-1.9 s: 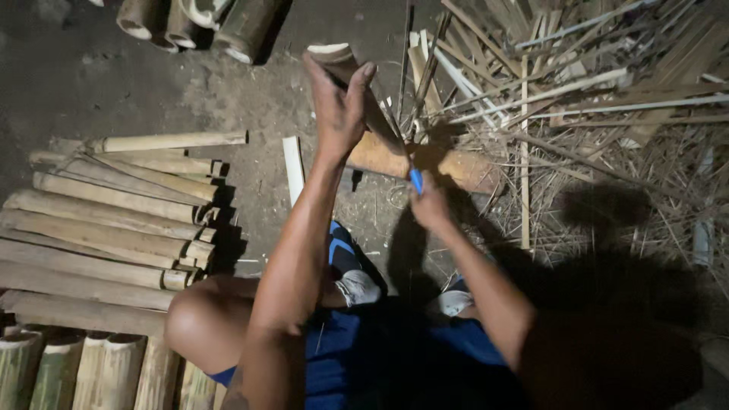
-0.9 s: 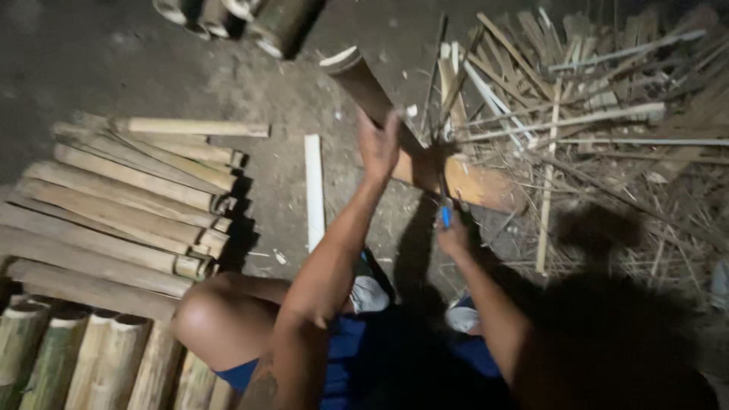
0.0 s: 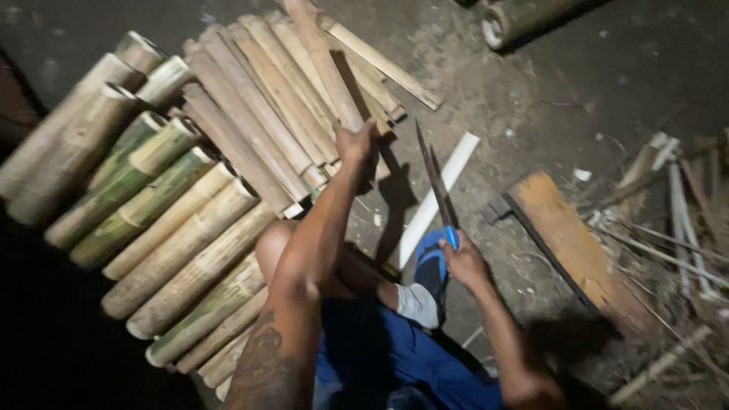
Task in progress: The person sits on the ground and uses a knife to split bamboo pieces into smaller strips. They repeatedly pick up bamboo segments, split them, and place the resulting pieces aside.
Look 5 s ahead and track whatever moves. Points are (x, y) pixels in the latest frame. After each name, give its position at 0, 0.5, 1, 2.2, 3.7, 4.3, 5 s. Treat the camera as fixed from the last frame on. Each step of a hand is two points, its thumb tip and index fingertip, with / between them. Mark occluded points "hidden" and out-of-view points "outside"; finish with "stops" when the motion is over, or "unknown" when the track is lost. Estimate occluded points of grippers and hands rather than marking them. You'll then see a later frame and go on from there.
machete with blue handle: (436, 188) (446, 203) (525, 180) outside outside (630, 254) (655, 274)
split bamboo slat: (327, 68) (326, 90) stops
split bamboo slat with pale inside: (436, 199) (454, 187) (462, 109) outside outside (706, 276) outside
left hand: (370, 128)/(344, 128) (428, 224)/(422, 217) (452, 180)/(440, 160) (694, 332)/outside unknown
right hand: (441, 241)/(447, 240) (451, 256)/(459, 250) (501, 239)/(503, 237) outside outside (624, 305)/(638, 294) (632, 293)/(661, 293)

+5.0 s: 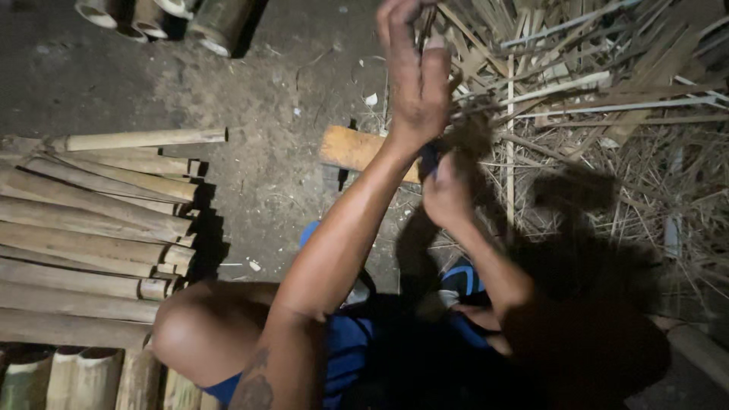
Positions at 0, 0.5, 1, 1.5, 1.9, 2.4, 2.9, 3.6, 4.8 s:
machete with blue handle: (429, 146) (410, 147) (406, 160) (480, 169) (414, 184) (417, 185) (415, 178) (379, 165) (484, 192)
split bamboo slat with pale inside: (419, 80) (395, 76) (389, 74) (376, 135) (398, 163) (387, 162) (367, 146) (374, 137) (348, 99)
left hand: (432, 47)/(426, 8) (394, 58)/(384, 15) (383, 38)/(372, 6) (365, 92)/(353, 83) (400, 149)/(391, 144) (365, 128)/(357, 122) (329, 118)/(317, 104) (354, 109)/(339, 115) (381, 128)/(371, 122)
right hand: (429, 171)/(443, 155) (422, 182)/(428, 176) (410, 205)/(412, 193) (478, 208)/(490, 191) (419, 231)/(432, 205) (418, 214)/(425, 203) (407, 208)/(415, 200) (389, 206)/(399, 192) (471, 224)/(479, 216)

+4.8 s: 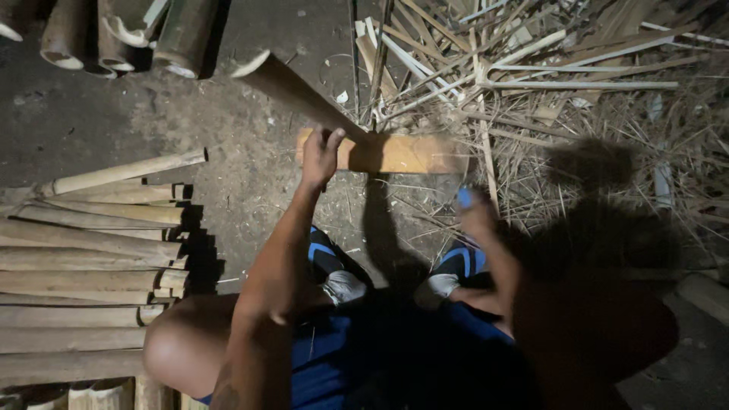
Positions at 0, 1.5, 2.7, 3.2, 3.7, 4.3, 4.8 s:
machete with blue handle: (465, 169) (385, 164) (397, 150) (307, 131) (229, 188) (256, 72) (298, 101)
split bamboo slat with pale inside: (305, 99) (307, 145) (281, 114) (59, 170) outside outside outside
thick hollow bamboo tube: (189, 34) (189, 34) (189, 34) (189, 34) (189, 34) outside (249, 119)
left hand: (342, 122)/(333, 118) (260, 107)/(291, 115) (289, 70)/(237, 69) (155, 81)/(128, 81) (140, 254)/(109, 274) (211, 101)/(180, 89) (239, 176)/(216, 177)
right hand: (457, 203)/(465, 193) (394, 204)/(398, 192) (396, 188)/(406, 176) (343, 184)/(349, 174) (280, 214)/(283, 206) (292, 144)/(290, 137) (315, 163)/(315, 159)

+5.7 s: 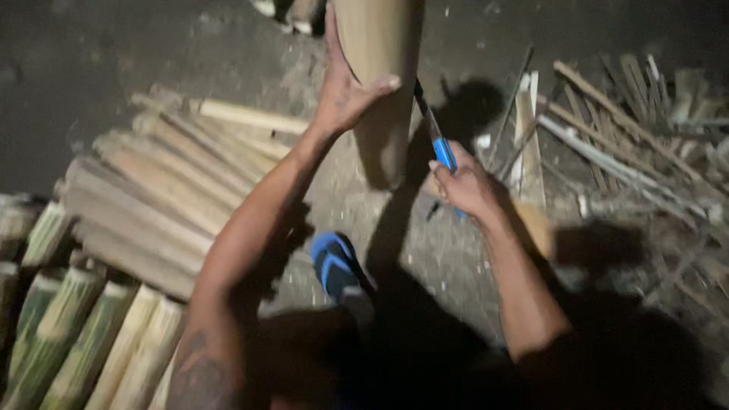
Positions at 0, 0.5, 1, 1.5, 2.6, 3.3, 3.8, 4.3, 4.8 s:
machete with blue handle: (426, 114) (423, 131) (364, 104) (378, 143) (411, 129) (431, 137) (381, 116) (418, 117) (395, 127)
thick hollow bamboo tube: (380, 80) (378, 143) (379, 134) (383, 166) (383, 139) (381, 147) (387, 143) (412, 134) (393, 154)
left hand: (394, 96)/(330, 16) (378, 181)/(341, 118) (378, 171)/(341, 109) (348, 120)/(351, 81) (391, 172)/(342, 111) (375, 186)/(351, 111) (387, 183)/(350, 112) (422, 170)/(372, 123) (381, 192)/(361, 124)
right hand: (434, 168)/(436, 152) (423, 204)/(429, 187) (397, 188)/(406, 175) (416, 202)/(432, 208) (418, 208)/(427, 182) (431, 203)/(436, 192) (402, 206)/(407, 203) (437, 179)/(443, 172) (421, 214)/(432, 190)

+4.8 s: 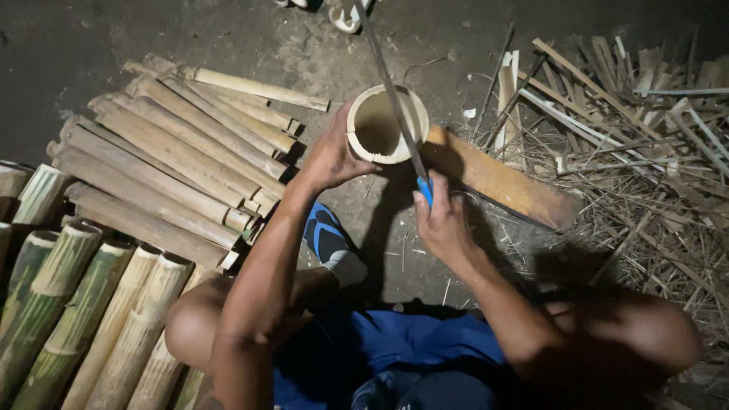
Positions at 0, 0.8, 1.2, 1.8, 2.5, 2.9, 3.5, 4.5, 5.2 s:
machete with blue handle: (393, 100) (385, 95) (416, 86) (415, 98) (399, 100) (418, 97) (437, 83) (453, 102) (469, 115)
thick hollow bamboo tube: (385, 131) (382, 127) (405, 119) (395, 114) (396, 124) (405, 119) (421, 119) (401, 121) (402, 128)
left hand: (376, 170)/(356, 96) (382, 167)/(352, 91) (417, 154)/(364, 91) (402, 153)/(360, 86) (388, 164)/(370, 86) (404, 159)/(362, 65) (439, 145)/(388, 77) (409, 154)/(377, 89) (388, 165)/(377, 83)
right hand: (418, 193)/(431, 168) (410, 182)/(418, 174) (432, 164)/(440, 168) (434, 192)/(442, 170) (426, 180)/(437, 165) (437, 172)/(451, 160) (448, 160)/(454, 168) (460, 199)/(474, 175) (468, 195)/(476, 178)

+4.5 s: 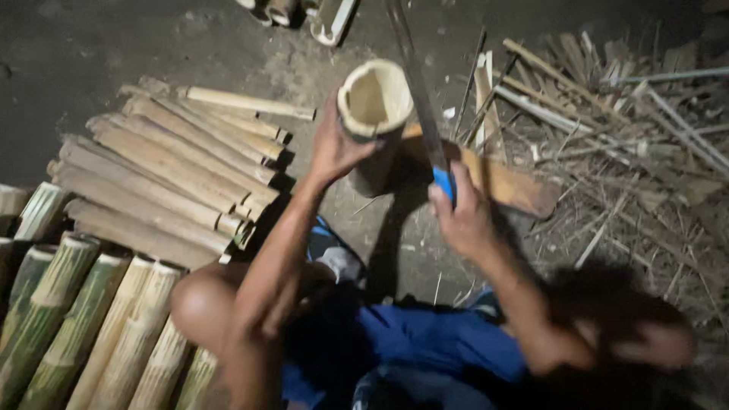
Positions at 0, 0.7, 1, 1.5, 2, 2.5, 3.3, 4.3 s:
machete with blue handle: (418, 97) (433, 108) (377, 101) (373, 97) (395, 86) (375, 68) (495, 81) (379, 97)
thick hollow bamboo tube: (374, 120) (374, 126) (374, 126) (369, 120) (384, 111) (382, 95) (380, 120) (378, 113)
left hand: (384, 151)/(348, 91) (365, 162)/(347, 85) (367, 160)/(345, 87) (386, 155)/(331, 78) (401, 145)/(341, 97) (404, 131)/(347, 92) (371, 153)/(349, 88) (401, 142)/(336, 100)
right hand: (434, 188)/(445, 165) (440, 183)/(447, 167) (402, 176)/(412, 166) (402, 166)/(412, 155) (420, 160)/(430, 168) (430, 143)/(436, 138) (443, 166)/(451, 156) (407, 168)/(420, 159)

